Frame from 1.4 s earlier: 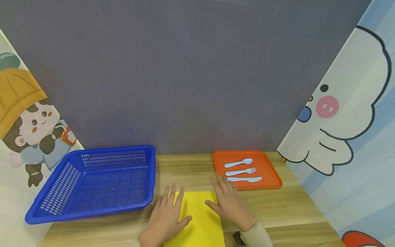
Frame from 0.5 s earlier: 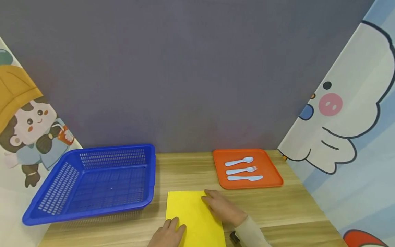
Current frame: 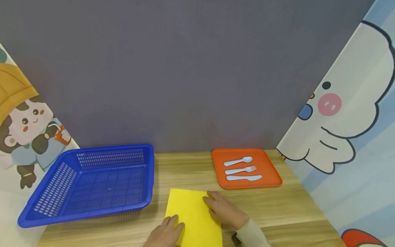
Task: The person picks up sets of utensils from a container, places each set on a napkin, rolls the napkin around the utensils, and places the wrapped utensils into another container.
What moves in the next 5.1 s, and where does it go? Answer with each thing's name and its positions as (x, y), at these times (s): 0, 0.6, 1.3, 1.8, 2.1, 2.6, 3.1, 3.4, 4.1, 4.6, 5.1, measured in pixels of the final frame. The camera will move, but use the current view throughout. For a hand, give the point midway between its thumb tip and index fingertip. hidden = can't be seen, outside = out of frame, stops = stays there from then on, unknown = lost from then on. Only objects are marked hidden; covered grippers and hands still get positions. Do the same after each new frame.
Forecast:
yellow napkin: (194, 219) (193, 214) (194, 211) stops
light blue plastic spoon: (239, 161) (239, 161) (239, 161) (239, 161) (239, 161) (239, 161) (239, 161) (237, 161) (236, 160) (225, 162) (202, 183)
right hand: (208, 205) (212, 212) (214, 218) (214, 218) (216, 211) (236, 183) (243, 165) (242, 164) (243, 162) (234, 164) (211, 180)

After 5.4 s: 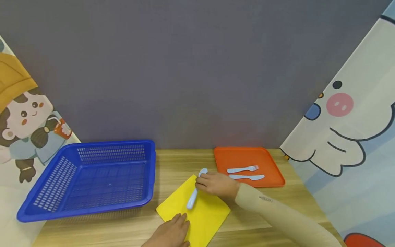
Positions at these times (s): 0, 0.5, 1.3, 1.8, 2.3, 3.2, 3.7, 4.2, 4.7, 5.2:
light blue plastic spoon: (196, 189) (189, 197) (190, 191) stops
light blue plastic knife: (247, 177) (247, 177) (247, 177) (247, 177) (247, 177) (245, 176) (245, 177) (239, 175) (214, 189) (205, 195)
left hand: (190, 237) (190, 240) (191, 240) (191, 240) (194, 229) (226, 196) (227, 198) (215, 214) (197, 231) (191, 236)
right hand: (202, 186) (191, 193) (193, 189) (196, 181) (220, 180) (249, 178) (251, 178) (243, 176) (218, 186) (204, 189)

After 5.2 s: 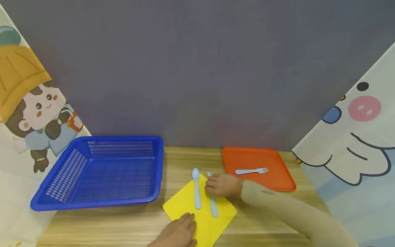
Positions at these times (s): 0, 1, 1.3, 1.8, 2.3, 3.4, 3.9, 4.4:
light blue plastic knife: (212, 196) (210, 194) (205, 191) (202, 189) stops
light blue plastic fork: (252, 171) (252, 171) (252, 171) (252, 171) (252, 171) (249, 172) (243, 168) (219, 179)
left hand: (197, 236) (194, 239) (194, 239) (194, 239) (196, 234) (225, 224) (218, 231) (190, 218)
right hand: (212, 189) (212, 198) (207, 196) (204, 192) (216, 189) (249, 174) (243, 172) (221, 183)

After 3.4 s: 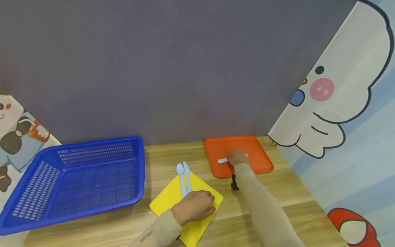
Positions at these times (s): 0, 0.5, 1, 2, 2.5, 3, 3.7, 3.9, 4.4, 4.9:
light blue plastic fork: (232, 158) (225, 155) (203, 169) (193, 181) stops
left hand: (213, 210) (208, 218) (179, 211) (170, 217) (170, 217) (172, 224) (174, 228) stops
right hand: (232, 161) (226, 159) (206, 173) (196, 185) (196, 185) (202, 194) (208, 221) (209, 221) (209, 222) (208, 219)

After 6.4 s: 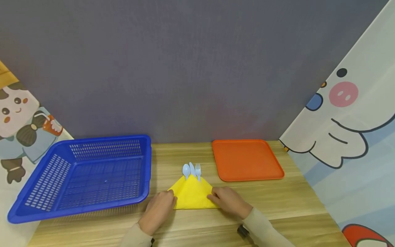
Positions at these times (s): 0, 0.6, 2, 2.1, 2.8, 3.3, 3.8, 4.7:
left hand: (174, 203) (172, 200) (176, 223) (176, 222) (206, 213) (206, 213) unknown
right hand: (214, 201) (213, 199) (215, 214) (216, 213) (216, 208) (217, 199) (216, 199) (207, 202)

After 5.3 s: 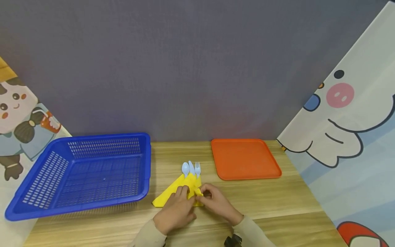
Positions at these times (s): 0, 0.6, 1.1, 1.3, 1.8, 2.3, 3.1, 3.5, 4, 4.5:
left hand: (197, 210) (184, 213) (174, 216) (172, 214) (166, 204) (160, 205) (184, 195) (194, 196) (200, 198) (197, 203)
right hand: (199, 198) (196, 199) (190, 204) (189, 203) (188, 204) (188, 203) (189, 202) (193, 199) (196, 190) (196, 192)

